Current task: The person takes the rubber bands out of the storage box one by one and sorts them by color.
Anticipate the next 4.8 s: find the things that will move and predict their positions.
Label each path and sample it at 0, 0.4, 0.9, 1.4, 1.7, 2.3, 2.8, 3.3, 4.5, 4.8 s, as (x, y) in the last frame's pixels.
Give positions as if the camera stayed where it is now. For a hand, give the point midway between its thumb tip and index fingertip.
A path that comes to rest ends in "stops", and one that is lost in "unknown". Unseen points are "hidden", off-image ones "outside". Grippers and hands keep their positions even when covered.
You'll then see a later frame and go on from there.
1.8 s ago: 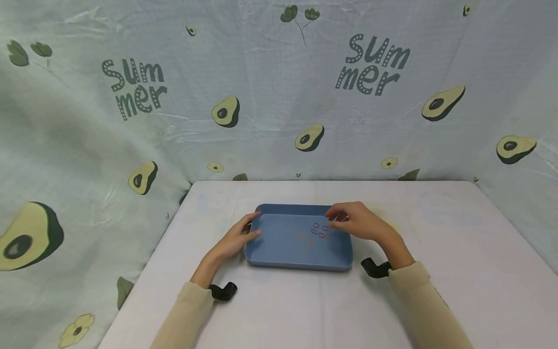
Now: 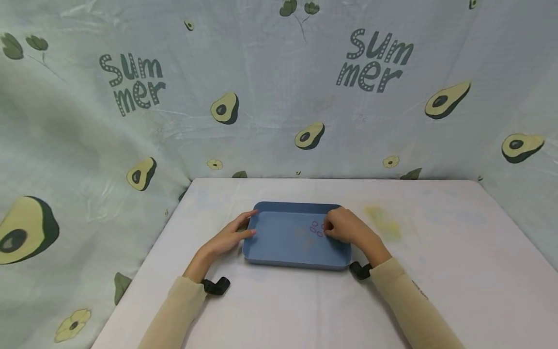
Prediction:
yellow rubber band: (326, 234) (326, 226) (354, 209) (367, 209) (370, 210) (371, 214) (370, 219) (370, 219) hidden hidden
right hand: (321, 233) (323, 224) (351, 208) (365, 206) (367, 206) (367, 212) (368, 217) (368, 217) (355, 203) (338, 202)

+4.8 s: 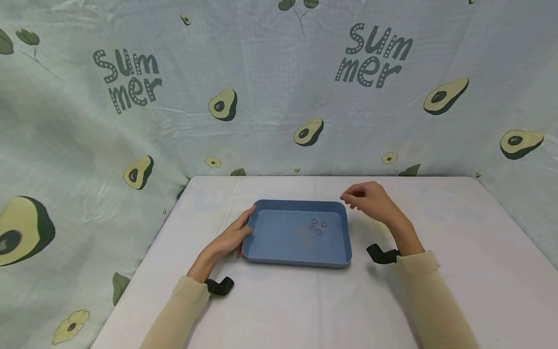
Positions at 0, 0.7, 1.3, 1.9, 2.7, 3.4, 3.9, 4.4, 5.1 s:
yellow rubber band: (310, 240) (310, 240) (310, 240) (312, 241) (322, 224) (362, 206) (377, 211) (378, 216) (377, 216)
right hand: (338, 198) (309, 223) (307, 236) (309, 240) (319, 222) (358, 203) (375, 210) (377, 214) (375, 215)

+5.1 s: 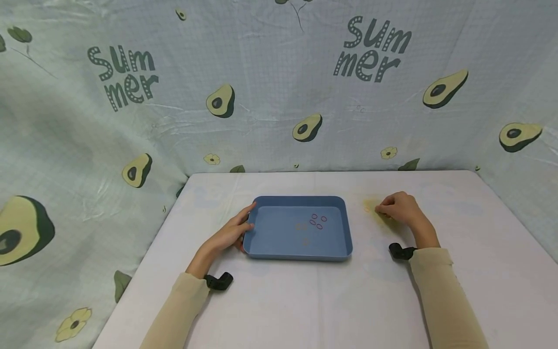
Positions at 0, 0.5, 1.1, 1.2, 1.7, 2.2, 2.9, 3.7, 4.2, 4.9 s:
right hand: (374, 210) (375, 210) (375, 210) (374, 208) (362, 202) (340, 202) (315, 218) (301, 236) (302, 241) (302, 241)

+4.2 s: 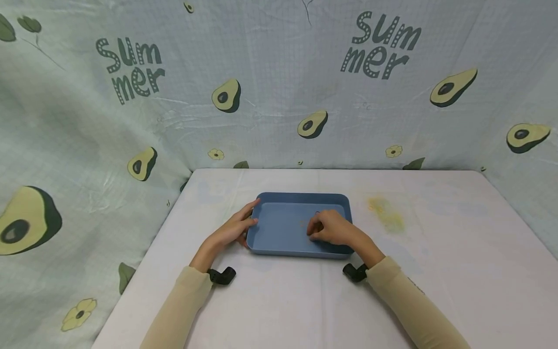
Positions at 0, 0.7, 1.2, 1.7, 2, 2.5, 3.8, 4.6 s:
yellow rubber band: (310, 238) (310, 238) (311, 238) (313, 237) (315, 234) (327, 219) (367, 202) (381, 202)
right hand: (305, 238) (306, 238) (307, 238) (309, 235) (312, 231) (325, 218) (364, 199) (377, 198)

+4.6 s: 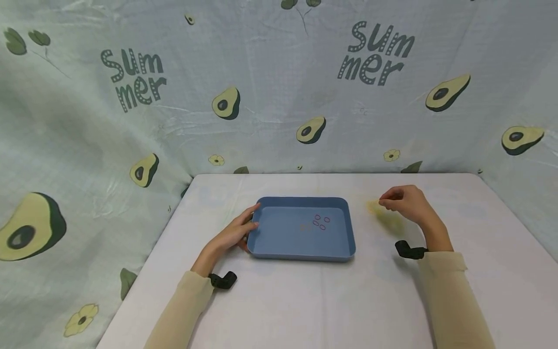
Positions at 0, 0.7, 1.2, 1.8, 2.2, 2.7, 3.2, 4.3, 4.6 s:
yellow rubber band: (379, 206) (388, 214) (390, 213) (390, 214) (391, 214) (390, 214) (390, 213) hidden hidden
right hand: (375, 202) (386, 210) (389, 211) (390, 212) (390, 213) (391, 212) (390, 213) (388, 205) (385, 203)

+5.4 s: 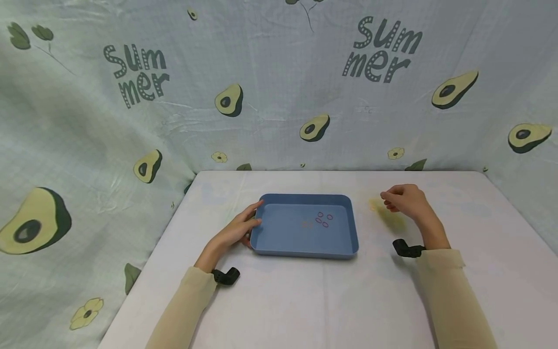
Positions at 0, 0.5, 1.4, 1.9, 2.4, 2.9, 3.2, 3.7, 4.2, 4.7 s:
right hand: (378, 196) (366, 197) (339, 206) (329, 211) (316, 216) (311, 214) (305, 214) (304, 220) (307, 222) (308, 222)

